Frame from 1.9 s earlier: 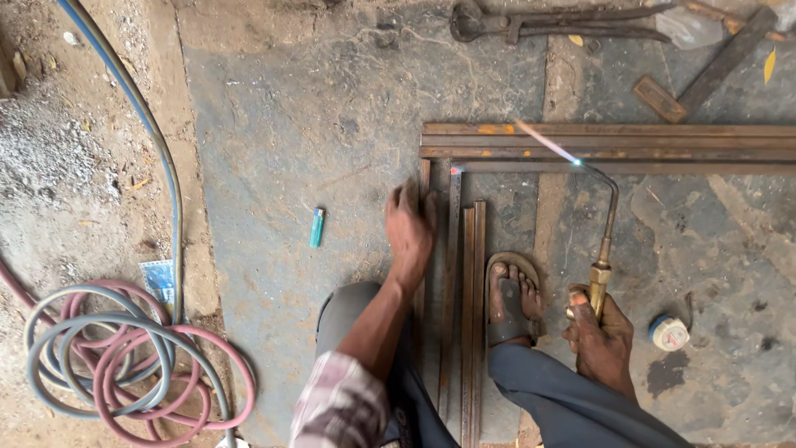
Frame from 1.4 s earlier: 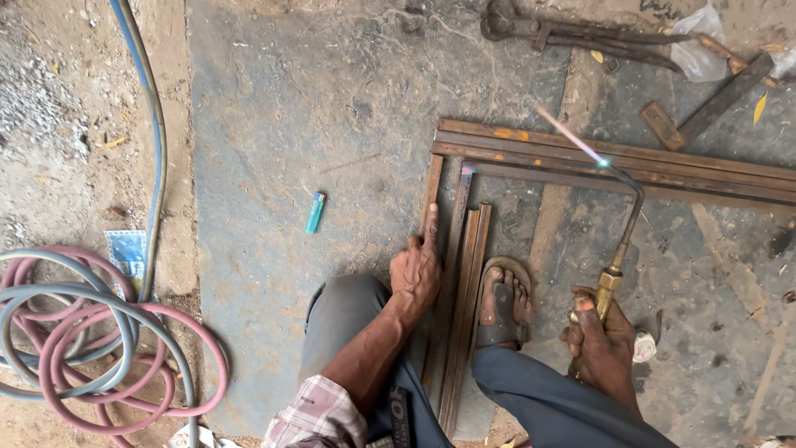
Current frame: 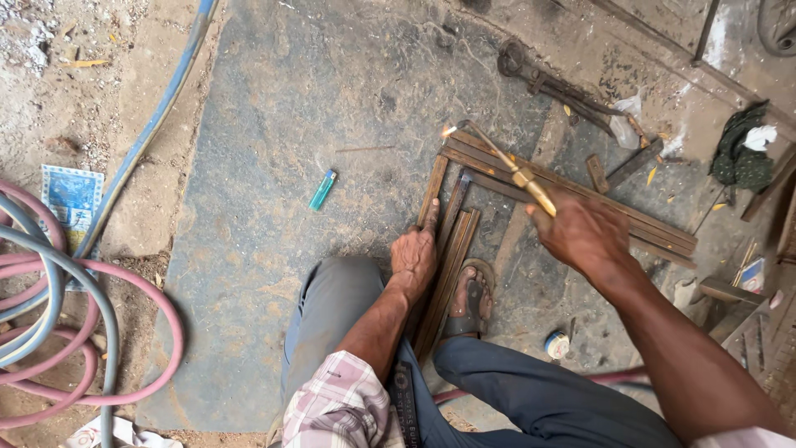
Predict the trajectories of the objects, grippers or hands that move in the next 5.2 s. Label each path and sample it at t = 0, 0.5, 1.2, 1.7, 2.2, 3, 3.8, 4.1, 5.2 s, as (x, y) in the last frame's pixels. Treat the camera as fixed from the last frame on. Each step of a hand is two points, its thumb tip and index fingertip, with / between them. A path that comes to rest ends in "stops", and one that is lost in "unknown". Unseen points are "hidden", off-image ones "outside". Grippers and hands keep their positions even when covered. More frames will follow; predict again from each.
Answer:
brass gas welding torch: (524, 178) (504, 187) (506, 188) (506, 187) (504, 187) (503, 187) (502, 187) (502, 186) (581, 262)
short rusty square steel bar: (415, 239) (417, 239) (418, 238) (417, 238) (415, 239) (415, 238) (415, 239) (415, 239) (433, 252)
right hand: (529, 211)/(548, 205) (514, 217)/(531, 210) (515, 218)/(533, 211) (516, 218)/(534, 212) (513, 216)/(536, 215) (514, 216)/(535, 208) (513, 216)/(533, 209) (511, 216)/(532, 209) (559, 281)/(545, 276)

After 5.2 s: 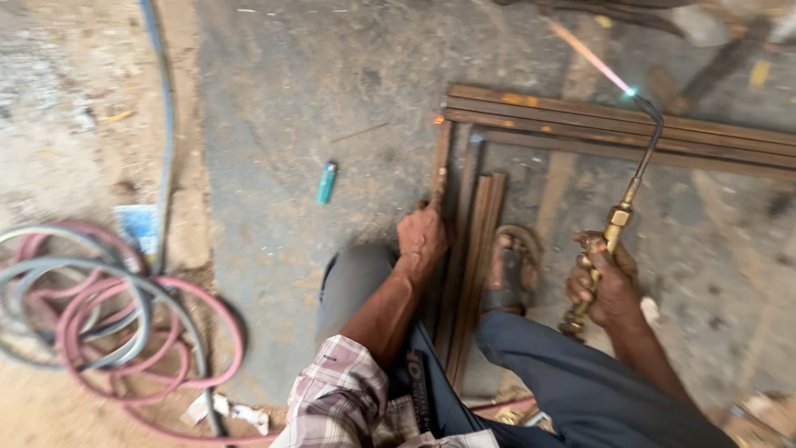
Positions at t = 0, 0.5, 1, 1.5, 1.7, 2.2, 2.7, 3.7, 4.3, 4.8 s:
brass gas welding torch: (619, 217) (532, 207) (500, 204) (489, 205) (489, 205) stops
thin filler wire: (359, 132) (358, 138) (380, 140) (403, 141) (406, 134) stops
short rusty square steel bar: (435, 230) (416, 245) stops
left hand: (445, 222)/(438, 170) (345, 136)/(354, 132) (392, 166)/(386, 152) (401, 138)/(387, 122) (401, 140)/(396, 129) stops
right hand: (592, 243)/(577, 239) (520, 226)/(508, 231) (490, 229)/(488, 240) (484, 230)/(480, 239) (483, 229)/(479, 239) (484, 231)/(479, 242) (482, 231)/(479, 243) (481, 229)/(477, 241) stops

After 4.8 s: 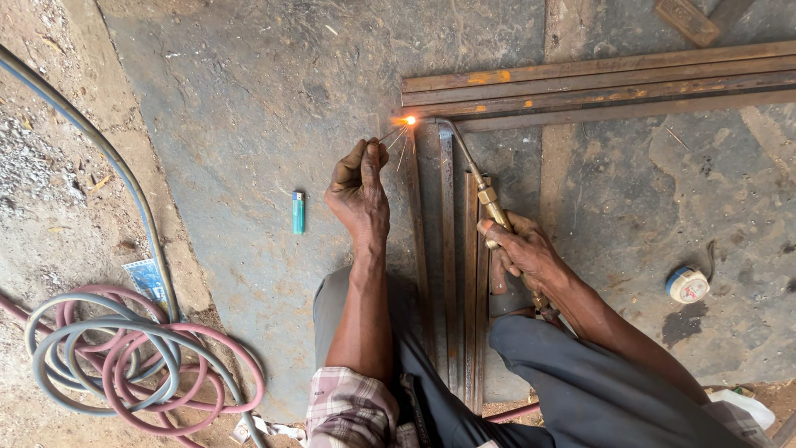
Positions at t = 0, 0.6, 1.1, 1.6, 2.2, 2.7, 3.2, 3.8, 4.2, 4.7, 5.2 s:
brass gas welding torch: (486, 195) (486, 195) (486, 195) (486, 194) (486, 194) (486, 193) (485, 193) (484, 193) (483, 194) (482, 194) (503, 191)
thin filler wire: (389, 136) (386, 134) (388, 136) (388, 140) (386, 134) (385, 134) (386, 134) (386, 135) (387, 135) (386, 136) (333, 141)
left hand: (371, 151)/(366, 140) (372, 151)/(367, 141) (372, 153)/(366, 139) (374, 151)/(369, 141) (375, 151)/(370, 140) (375, 151)/(372, 142) (376, 151)/(371, 141) (376, 151)/(372, 141) (377, 151)/(374, 141) (375, 151)/(373, 142) (322, 157)/(319, 152)

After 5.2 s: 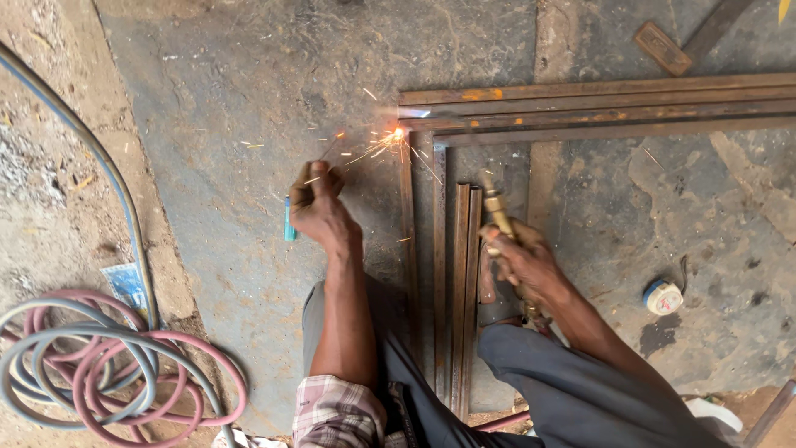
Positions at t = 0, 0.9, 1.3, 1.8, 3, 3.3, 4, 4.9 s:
brass gas welding torch: (494, 203) (603, 283) (604, 282) (603, 277) (639, 245) (641, 236) (625, 233) (570, 130)
short rusty square steel bar: (409, 261) (437, 277) (435, 260) stops
short rusty square steel bar: (459, 301) (459, 301) (458, 306) (440, 328) (405, 255) (417, 247) (414, 233) (420, 219)
long rusty square steel bar: (599, 117) (619, 130) stops
left hand: (318, 164)/(314, 159) (436, 251)/(431, 233) (457, 193)/(447, 165) (412, 235)/(412, 228) (412, 241)/(395, 190) (423, 240)/(411, 193) (419, 238)/(410, 186) (434, 223)/(418, 174)
right hand: (490, 233)/(483, 231) (577, 303)/(573, 299) (579, 305)/(575, 298) (576, 298)/(571, 296) (608, 279)/(596, 261) (611, 275)/(601, 255) (597, 274)/(589, 253) (585, 182)/(619, 160)

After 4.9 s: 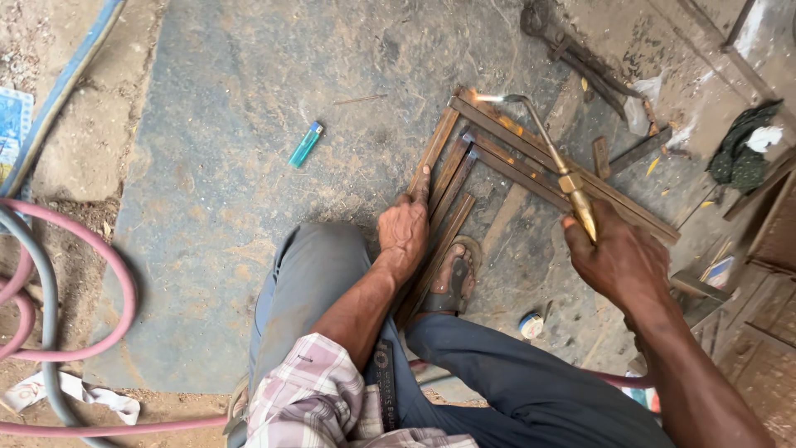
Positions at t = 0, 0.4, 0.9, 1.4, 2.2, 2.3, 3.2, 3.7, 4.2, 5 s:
brass gas welding torch: (571, 183) (542, 139) (522, 155) (520, 155) (520, 154) (521, 155) (520, 153) (520, 152) (529, 146) (519, 237)
short rusty square steel bar: (407, 202) (410, 200) (411, 200) (410, 199) (409, 200) (410, 200) (411, 200) (411, 201) (412, 199) (408, 221)
left hand: (411, 210)/(421, 162) (415, 201)/(422, 158) (418, 204)/(422, 160) (419, 201)/(428, 152) (420, 199)/(431, 150) (420, 197)/(430, 149) (418, 205)/(422, 153) (419, 208)/(424, 155) (419, 208)/(424, 155) (355, 124)/(361, 114)
right hand: (571, 223)/(588, 218) (551, 185)/(568, 179) (533, 194)/(553, 180) (531, 194)/(549, 180) (531, 193)/(548, 177) (531, 194)/(550, 177) (530, 191)/(548, 176) (529, 192)/(548, 180) (536, 189)/(551, 168) (499, 251)/(488, 244)

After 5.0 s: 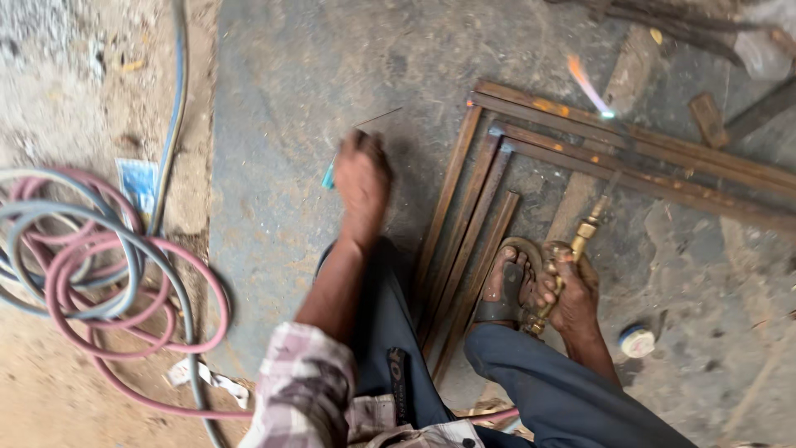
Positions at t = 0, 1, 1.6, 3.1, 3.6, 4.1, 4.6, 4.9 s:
brass gas welding torch: (586, 230) (507, 204) (511, 206) (505, 207) stops
thin filler wire: (377, 117) (449, 107) (448, 112) stops
left hand: (376, 139)/(381, 128) (443, 116)/(440, 104) (435, 115)/(428, 109) stops
right hand: (561, 249)/(549, 242) (496, 227)/(490, 238) (500, 223)/(490, 237) (494, 229)/(486, 240) stops

